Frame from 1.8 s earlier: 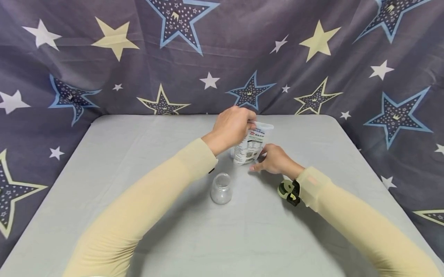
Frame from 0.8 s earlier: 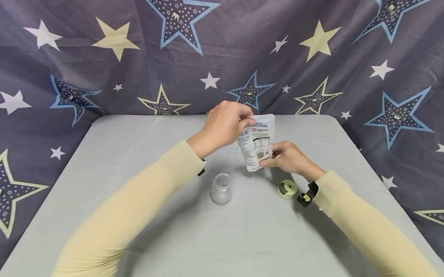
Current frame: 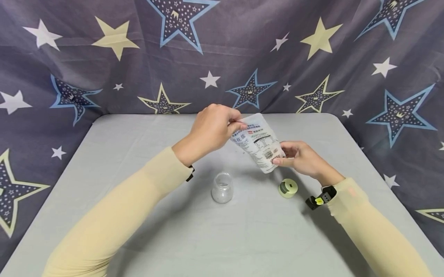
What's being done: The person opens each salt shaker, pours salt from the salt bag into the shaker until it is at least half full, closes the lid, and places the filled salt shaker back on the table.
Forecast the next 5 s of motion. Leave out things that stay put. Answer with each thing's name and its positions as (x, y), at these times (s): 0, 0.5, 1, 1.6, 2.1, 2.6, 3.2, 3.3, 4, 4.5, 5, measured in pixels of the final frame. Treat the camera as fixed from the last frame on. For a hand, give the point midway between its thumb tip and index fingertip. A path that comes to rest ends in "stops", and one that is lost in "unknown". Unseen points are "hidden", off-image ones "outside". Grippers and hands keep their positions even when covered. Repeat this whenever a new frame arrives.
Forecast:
white printed salt bag: (259, 142) (258, 145) (258, 149) (255, 152) (254, 155) (253, 157) (251, 159) stops
left hand: (240, 128) (235, 134) (228, 142) (224, 151) (220, 155) (217, 159) (214, 163) (213, 163) (212, 166) stops
right hand: (265, 157) (269, 159) (272, 160) (273, 161) (273, 161) (273, 161) (273, 158) (273, 158) (273, 155) (272, 153) (271, 151)

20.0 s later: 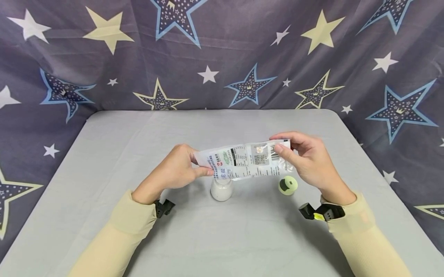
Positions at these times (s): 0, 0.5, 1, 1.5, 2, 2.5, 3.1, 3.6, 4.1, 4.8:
white printed salt bag: (243, 161) (246, 161) (246, 162) (247, 163) (248, 164) (249, 166) (253, 166) (253, 161) (254, 153) (253, 147)
left hand: (208, 172) (209, 170) (209, 167) (208, 166) (213, 159) (220, 156) (235, 150) (242, 141) (247, 133) (250, 126)
right hand: (267, 145) (269, 147) (271, 152) (270, 158) (267, 166) (262, 174) (258, 179) (255, 172) (252, 164) (250, 155)

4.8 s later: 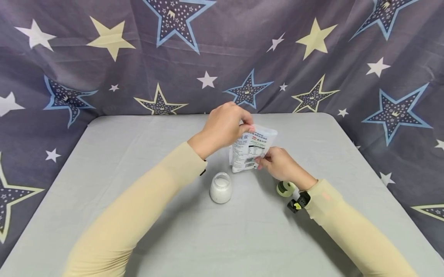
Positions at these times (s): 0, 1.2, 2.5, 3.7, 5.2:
left hand: (248, 129) (244, 130) (214, 138) (209, 161) (201, 171)
right hand: (248, 157) (248, 161) (259, 162) (266, 171) (278, 184)

